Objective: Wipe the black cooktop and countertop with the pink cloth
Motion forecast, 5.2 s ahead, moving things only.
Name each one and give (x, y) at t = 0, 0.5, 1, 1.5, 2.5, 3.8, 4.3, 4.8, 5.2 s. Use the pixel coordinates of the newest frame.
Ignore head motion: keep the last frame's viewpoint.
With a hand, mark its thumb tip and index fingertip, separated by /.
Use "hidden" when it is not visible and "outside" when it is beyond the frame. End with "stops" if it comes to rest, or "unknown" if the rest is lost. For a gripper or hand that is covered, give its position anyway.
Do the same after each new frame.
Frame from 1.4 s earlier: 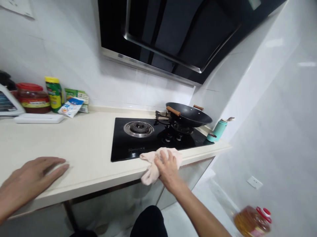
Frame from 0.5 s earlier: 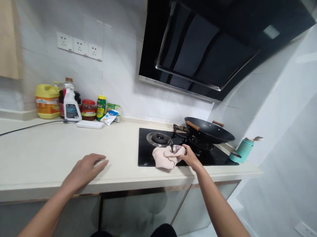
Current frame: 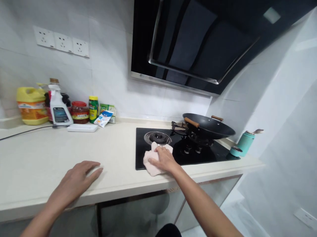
pink cloth: (156, 159) (179, 144) (166, 132) (140, 132) (152, 157) (175, 150) (176, 137) (146, 131) (133, 138)
right hand: (149, 160)/(154, 152) (173, 142)/(175, 139) (162, 131)/(162, 131) (137, 132)/(138, 129) (152, 161)/(152, 156) (171, 147)/(173, 144) (171, 132)/(174, 134) (143, 129)/(147, 128) (129, 144)/(131, 137)

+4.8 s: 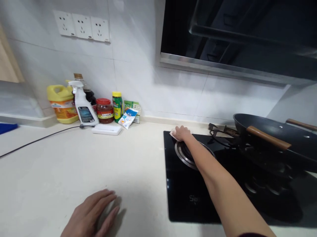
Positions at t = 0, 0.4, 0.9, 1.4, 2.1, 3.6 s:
pink cloth: (175, 134) (161, 146) (170, 194) (158, 211) (197, 190) (179, 209)
left hand: (113, 213)/(115, 197) (116, 210)/(116, 198) (116, 212)/(117, 202) (116, 209)/(117, 199) (145, 197)/(144, 181) outside/(182, 198)
right hand: (173, 132)/(176, 130) (157, 155)/(158, 144) (167, 230)/(165, 202) (161, 227)/(162, 203) (243, 212)/(231, 201) (260, 206)/(247, 195)

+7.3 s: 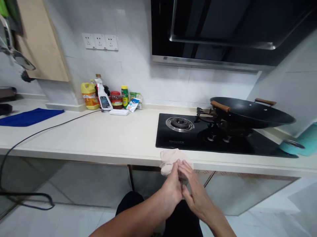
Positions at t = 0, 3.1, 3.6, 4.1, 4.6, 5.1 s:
pink cloth: (173, 161) (199, 160) (243, 143) (228, 152) (186, 142) (197, 127)
right hand: (185, 187)/(179, 169) (203, 158)/(207, 145) (242, 136)/(252, 132) (224, 145)/(227, 141) (180, 139)/(182, 129) (195, 122)/(197, 118)

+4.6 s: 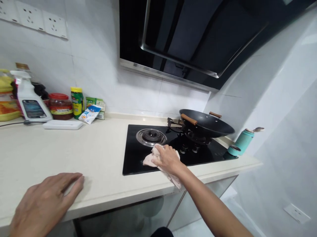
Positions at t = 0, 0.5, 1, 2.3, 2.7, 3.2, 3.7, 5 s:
pink cloth: (161, 162) (171, 141) (167, 143) (153, 155) (156, 148) (146, 135) (140, 126) (101, 156)
left hand: (79, 181)/(80, 180) (79, 181)/(79, 181) (79, 181)/(80, 179) (77, 181)/(81, 181) (105, 158)/(106, 155) (112, 157)/(114, 156) (112, 159)/(114, 156) (110, 143)/(115, 146)
right hand: (154, 159)/(156, 147) (169, 136)/(170, 131) (160, 144)/(165, 141) (170, 144)/(170, 137) (152, 153)/(151, 151) unknown

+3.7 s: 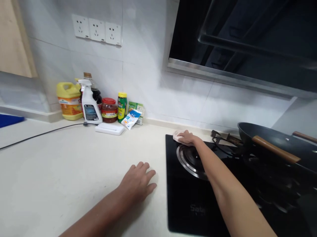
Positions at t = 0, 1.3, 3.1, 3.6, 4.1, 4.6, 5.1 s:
pink cloth: (179, 136) (142, 180) (159, 138) (124, 142) (95, 148) (42, 204) (153, 142)
left hand: (152, 183)/(153, 176) (156, 173)/(161, 174) (162, 188)/(160, 193) (158, 182)/(155, 191) (144, 177)/(147, 186) (143, 171)/(145, 181) (138, 158)/(140, 166)
right hand: (179, 140)/(177, 136) (145, 202)/(135, 188) (158, 143)/(159, 138) (122, 146)/(123, 142) (97, 154)/(97, 145) (48, 223)/(38, 206) (150, 143)/(152, 136)

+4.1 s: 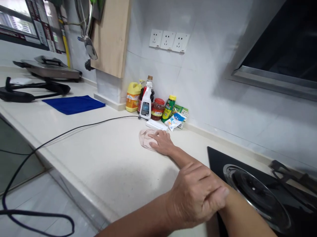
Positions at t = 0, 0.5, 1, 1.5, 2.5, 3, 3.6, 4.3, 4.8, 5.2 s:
pink cloth: (149, 138) (123, 170) (196, 148) (209, 215) (202, 193) (121, 153) (157, 196) (115, 196) (73, 168) outside
left hand: (228, 190)/(220, 198) (218, 182)/(216, 192) (204, 164)/(203, 173) (213, 194)/(210, 182) (221, 199)/(210, 178) (137, 149)/(135, 143) (175, 196)/(170, 179) (119, 190)/(123, 180) (73, 167)/(68, 159) outside
right hand: (150, 144)/(149, 136) (126, 186)/(120, 170) (193, 148)/(194, 142) (185, 200)/(188, 177) outside outside outside outside outside outside

